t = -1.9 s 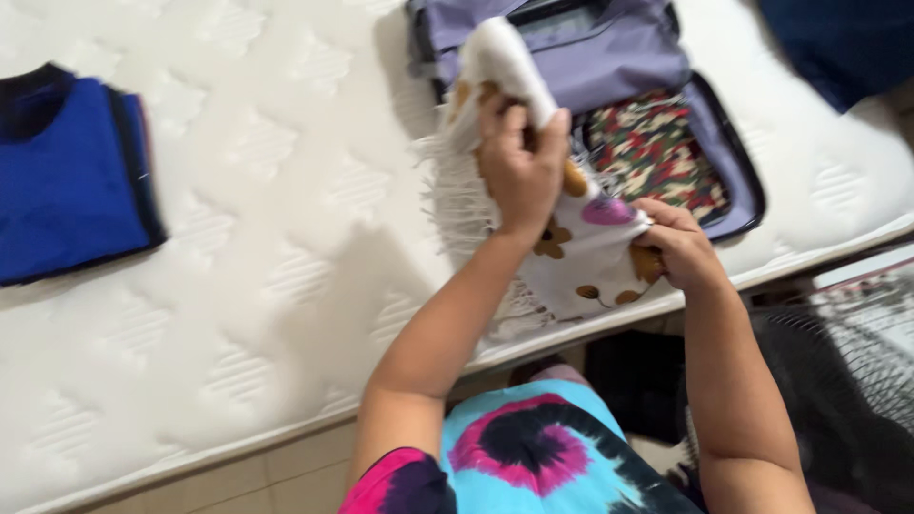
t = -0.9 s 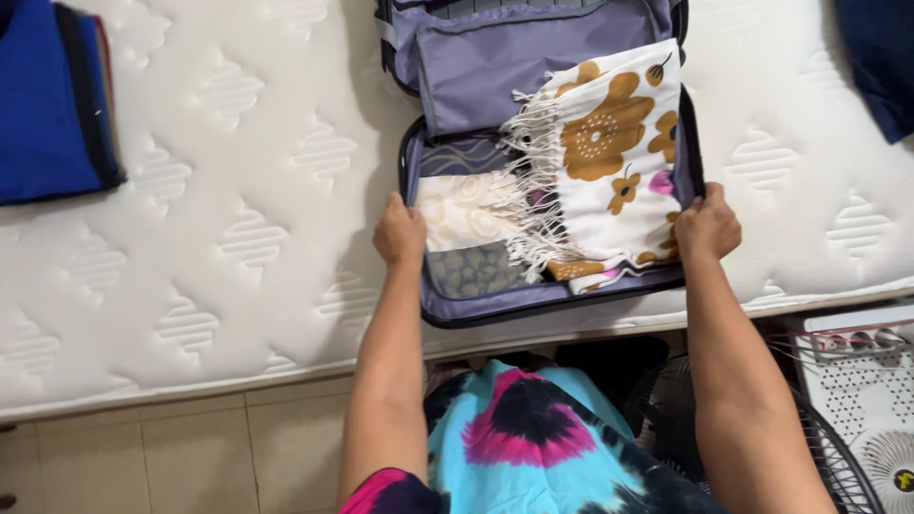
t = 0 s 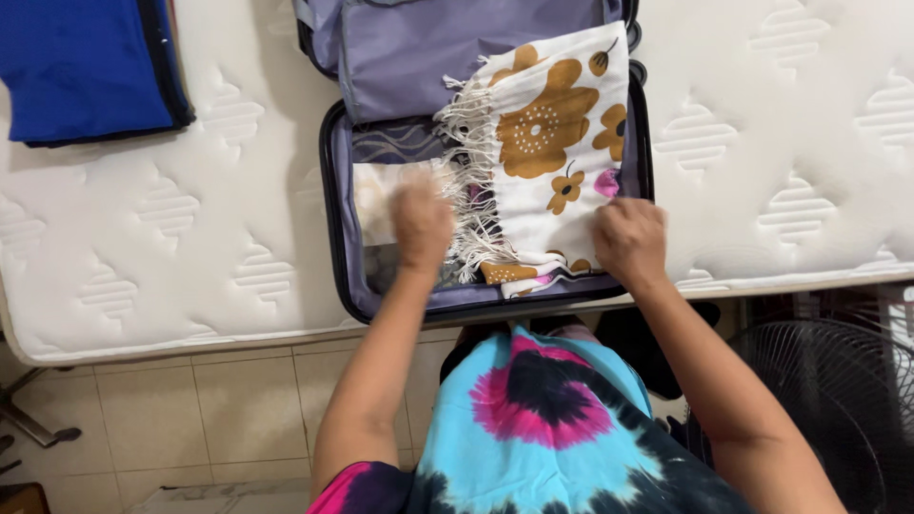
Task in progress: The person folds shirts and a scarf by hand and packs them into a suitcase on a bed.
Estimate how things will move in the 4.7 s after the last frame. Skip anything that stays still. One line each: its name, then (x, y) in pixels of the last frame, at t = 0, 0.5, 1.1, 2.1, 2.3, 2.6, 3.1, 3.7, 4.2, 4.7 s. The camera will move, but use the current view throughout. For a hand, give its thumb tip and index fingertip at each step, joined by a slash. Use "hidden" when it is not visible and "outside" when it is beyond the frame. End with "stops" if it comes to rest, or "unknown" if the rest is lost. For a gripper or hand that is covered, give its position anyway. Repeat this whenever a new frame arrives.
white floral fringed scarf: (546, 160) (545, 164) (542, 164) (550, 161) (548, 156) (546, 155) (558, 157) (561, 177) (575, 177) (571, 185)
left hand: (439, 199)/(432, 169) (506, 266)/(509, 265) (504, 284)/(496, 259) (535, 294)/(525, 273) (564, 288)/(554, 273) (572, 289)/(568, 282) (565, 286)/(553, 276) (540, 169)/(547, 132) (501, 65)/(511, 22) (522, 32)/(523, 34)
right hand: (595, 223)/(601, 215) (593, 272)/(586, 248) (583, 261)/(585, 242) (568, 258)/(559, 258) (604, 247)/(593, 249) (594, 258)/(592, 250) (587, 274)/(603, 259) (571, 199)/(573, 138) (551, 165)/(566, 111) (518, 159)/(528, 100)

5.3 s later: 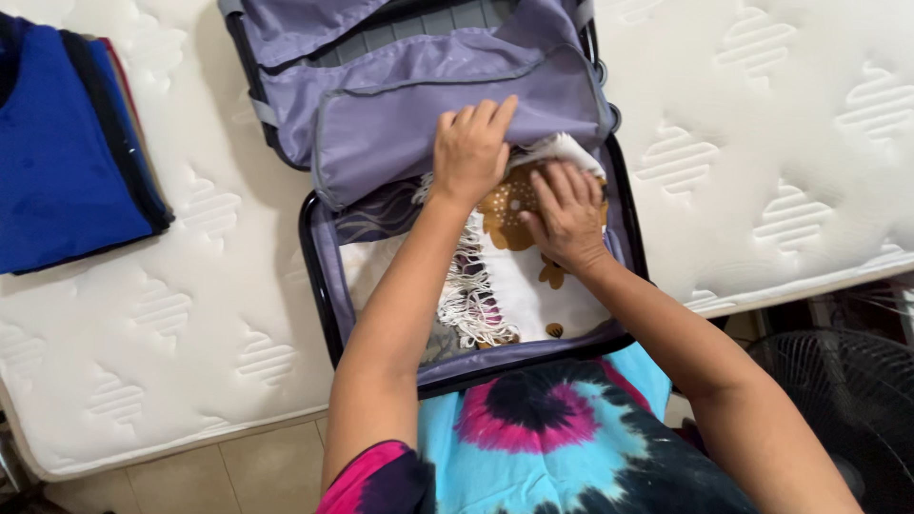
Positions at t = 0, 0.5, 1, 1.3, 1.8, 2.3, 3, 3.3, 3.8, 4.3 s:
left hand: (502, 141)/(510, 105) (557, 134)/(555, 143) (565, 195)/(579, 179) (548, 202)/(555, 157) (556, 199)/(567, 157) (568, 198)/(568, 158) (505, 195)/(493, 171) (497, 194)/(478, 154) (445, 195)/(428, 179) (349, 205)/(312, 175)
right hand: (523, 214)/(534, 174) (533, 194)/(547, 163) (585, 181)/(581, 164) (584, 183)/(580, 174) (604, 167)/(605, 160) (594, 168)/(602, 170) (597, 173)/(601, 173) (600, 173)/(603, 175) (569, 107)/(575, 103) (591, 183)/(575, 171)

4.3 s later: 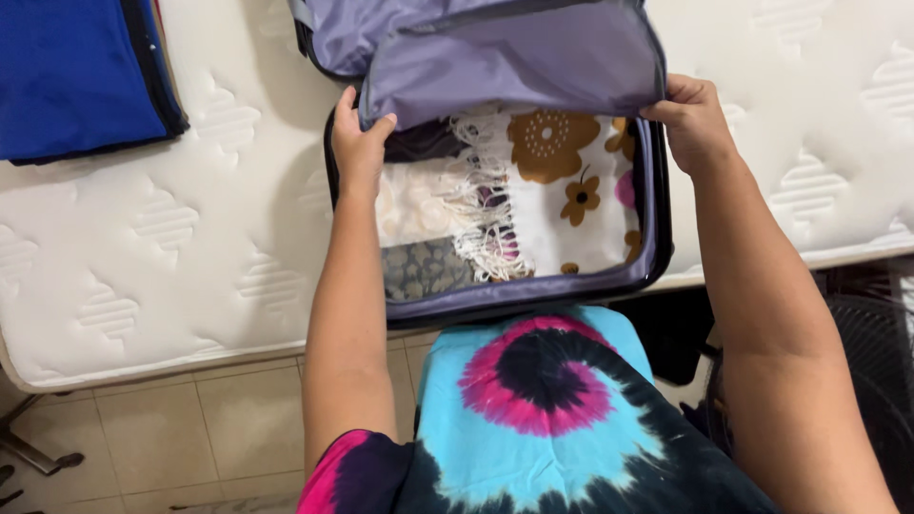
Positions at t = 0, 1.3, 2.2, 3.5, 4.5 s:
left hand: (392, 119)/(355, 86) (354, 262)/(362, 256) (527, 211)/(491, 148) (546, 197)/(512, 135) (546, 199)/(515, 135)
right hand: (643, 113)/(630, 97) (593, 219)/(593, 213) (580, 130)/(591, 135) (582, 86)/(584, 85) (598, 107)/(594, 106)

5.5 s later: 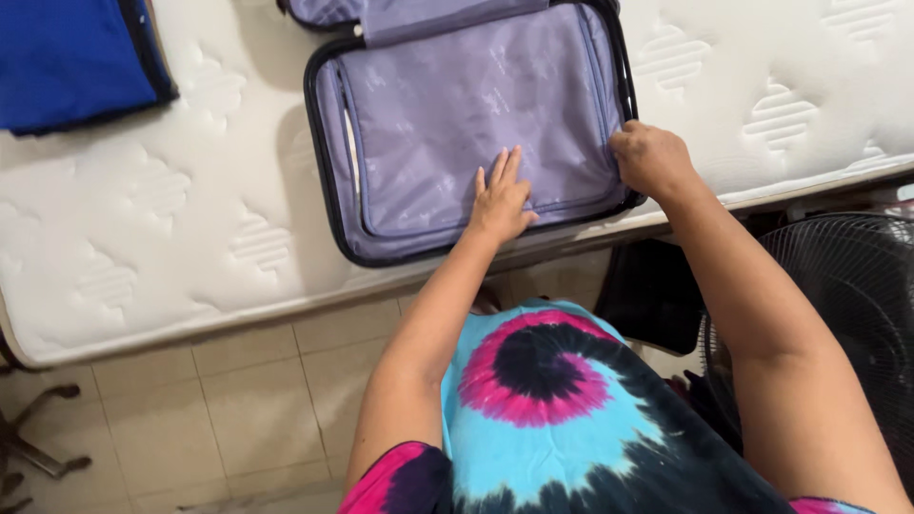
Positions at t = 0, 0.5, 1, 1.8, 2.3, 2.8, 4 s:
left hand: (535, 218)/(523, 201) (533, 211)/(528, 200) (536, 215)/(533, 214) (514, 211)/(507, 214) (423, 223)/(416, 230) (405, 239)/(400, 239) (372, 226)/(371, 223)
right hand: (624, 151)/(621, 154) (579, 196)/(579, 192) (544, 211)/(541, 213) (531, 200)/(547, 148) (479, 215)/(489, 159) (480, 247)/(473, 178) (427, 266)/(427, 258)

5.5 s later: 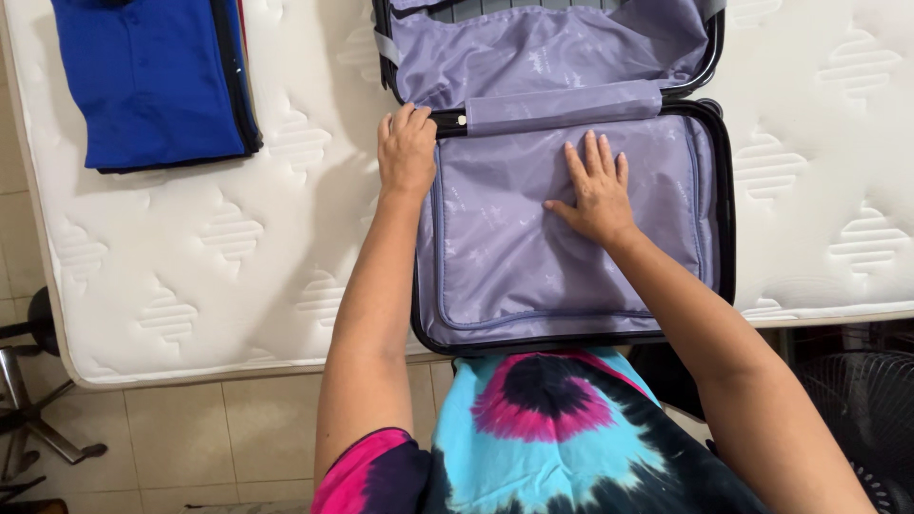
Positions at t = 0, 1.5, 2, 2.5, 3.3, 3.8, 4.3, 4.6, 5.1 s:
black suitcase with purple lining: (564, 143) (544, 115) (540, 101) (522, 99) (512, 93) (519, 101) (545, 117) (543, 124) (594, 125)
left hand: (426, 139)/(432, 130) (429, 166)/(422, 153) (457, 197)/(452, 202) (392, 201)/(383, 204) (508, 257)/(510, 231) (347, 222)/(346, 185) (430, 266)/(411, 225) (409, 202)/(367, 163) (411, 171)/(399, 182)
right hand: (548, 208)/(570, 143) (527, 100)/(612, 54) (513, 99)/(565, 54) (452, 181)/(507, 134) (566, 157)/(565, 99) (583, 201)/(633, 180) (665, 178)/(703, 125) (662, 173)/(714, 147) (742, 133)/(763, 104)

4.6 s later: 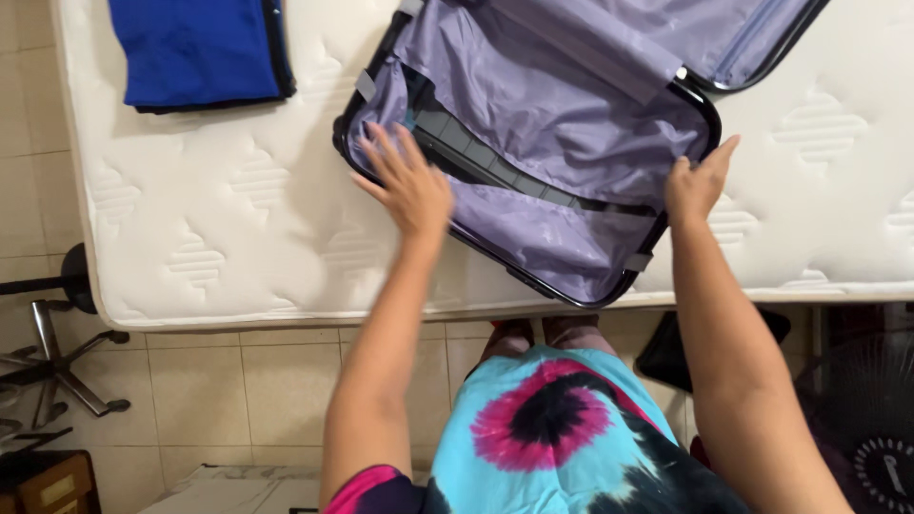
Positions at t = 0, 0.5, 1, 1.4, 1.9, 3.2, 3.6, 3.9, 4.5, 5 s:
black suitcase with purple lining: (571, 107) (624, 110) (720, 80) (723, 82) (743, 73) (568, 158) stops
stack of folded shirts, blue on top: (203, 51) (203, 51) (203, 51) (203, 51) (203, 51) (203, 51) (203, 51) (203, 51) (203, 51) (198, 91)
left hand: (435, 172)/(397, 129) (438, 143)/(426, 154) (593, 191)/(583, 191) (586, 161)/(573, 162) (577, 167)/(568, 185) (238, 296)/(210, 288) (178, 238)/(167, 231) (146, 188)/(111, 178) (161, 117)/(174, 116) (154, 135)/(167, 127)
right hand: (693, 160)/(751, 133) (780, 122)/(805, 92) (893, 48)/outside (904, 50)/outside (873, 79)/outside (363, 177)/(351, 136) (289, 150)/(281, 113) (253, 143)/(265, 111) (223, 83)/(262, 77) (221, 105)/(250, 102)

